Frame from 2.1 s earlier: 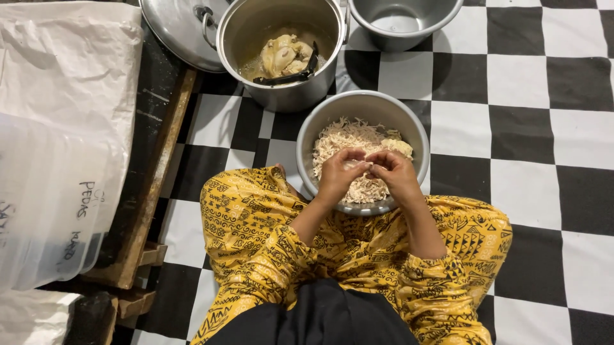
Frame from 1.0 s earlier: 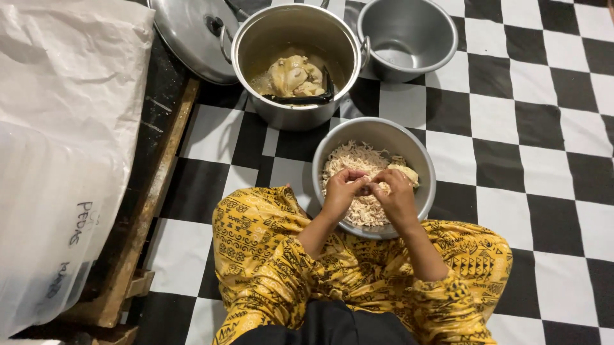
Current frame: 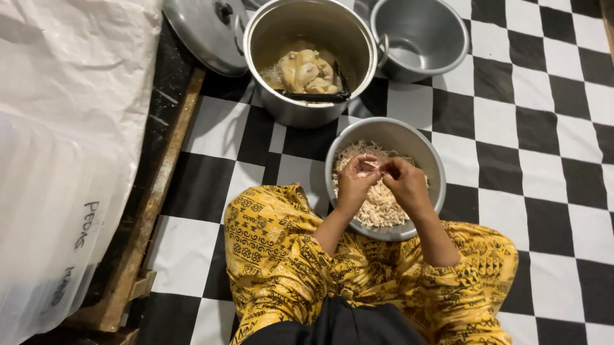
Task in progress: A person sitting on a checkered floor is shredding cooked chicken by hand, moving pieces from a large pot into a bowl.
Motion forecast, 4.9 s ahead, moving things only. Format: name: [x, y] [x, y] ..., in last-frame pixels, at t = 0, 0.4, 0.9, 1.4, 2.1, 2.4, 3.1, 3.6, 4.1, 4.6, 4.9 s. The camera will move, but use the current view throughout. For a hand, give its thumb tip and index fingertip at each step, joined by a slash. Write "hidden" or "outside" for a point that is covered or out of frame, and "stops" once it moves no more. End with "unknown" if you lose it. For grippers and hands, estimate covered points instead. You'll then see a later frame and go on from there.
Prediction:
small piece of cooked chicken: [375, 168] [383, 177] [382, 184] [385, 182] [390, 186] [386, 181] [391, 185] [390, 185] [382, 183] [392, 186] [393, 189]
left hand: [379, 174]/[375, 158] [385, 181]/[379, 160] [383, 183]/[380, 163] [377, 189]/[376, 159] [389, 188]/[383, 162] [387, 186]/[384, 166] [390, 191]/[384, 161] [390, 190]/[386, 162] [379, 186]/[381, 159] [394, 195]/[389, 166] [393, 192]/[388, 162]
right hand: [383, 179]/[380, 170] [390, 187]/[389, 176] [385, 191]/[387, 184] [408, 187]/[405, 186] [393, 195]/[397, 186] [406, 189]/[401, 184] [393, 193]/[397, 186] [392, 191]/[393, 179] [400, 194]/[410, 180] [397, 194]/[399, 182] [394, 196]/[397, 189]

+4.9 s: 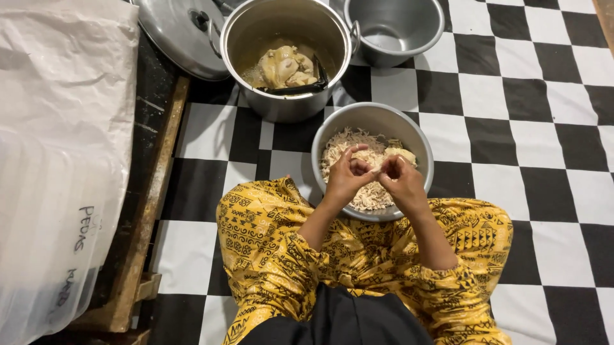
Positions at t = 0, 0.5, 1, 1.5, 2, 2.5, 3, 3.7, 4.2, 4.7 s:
small piece of cooked chicken: [375, 172] [373, 170] [371, 170] [375, 168] [372, 170] [373, 171] [374, 169] [375, 174] [395, 146] hidden
left hand: [375, 174]/[366, 146] [372, 175]/[364, 145] [371, 174]/[365, 146] [371, 173]/[363, 144] [369, 175]/[365, 149] [369, 176]/[363, 147] [372, 174]/[362, 146] [371, 176]/[364, 144] [389, 149]/[386, 107] [383, 137]/[379, 128]
right hand: [379, 179]/[380, 172] [383, 175]/[383, 164] [391, 171]/[388, 160] [386, 174]/[384, 166] [374, 178]/[376, 169] [374, 176]/[378, 168] [387, 173]/[382, 160] [378, 178]/[378, 168] [398, 151]/[394, 142] [410, 157]/[410, 153]

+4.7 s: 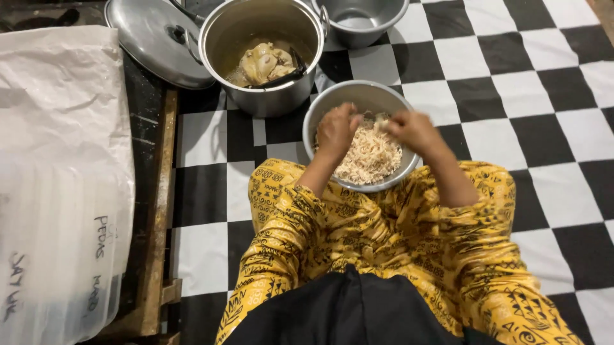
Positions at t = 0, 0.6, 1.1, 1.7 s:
large chunk of cooked chicken: hidden [361, 143] [380, 139] [352, 128]
left hand: [360, 120]/[355, 111] [349, 146]/[348, 147] [372, 150]/[373, 141] [353, 129]/[356, 125]
right hand: [385, 133]/[385, 130] [372, 130]/[370, 123] [388, 148]/[387, 143] [362, 152]/[357, 134]

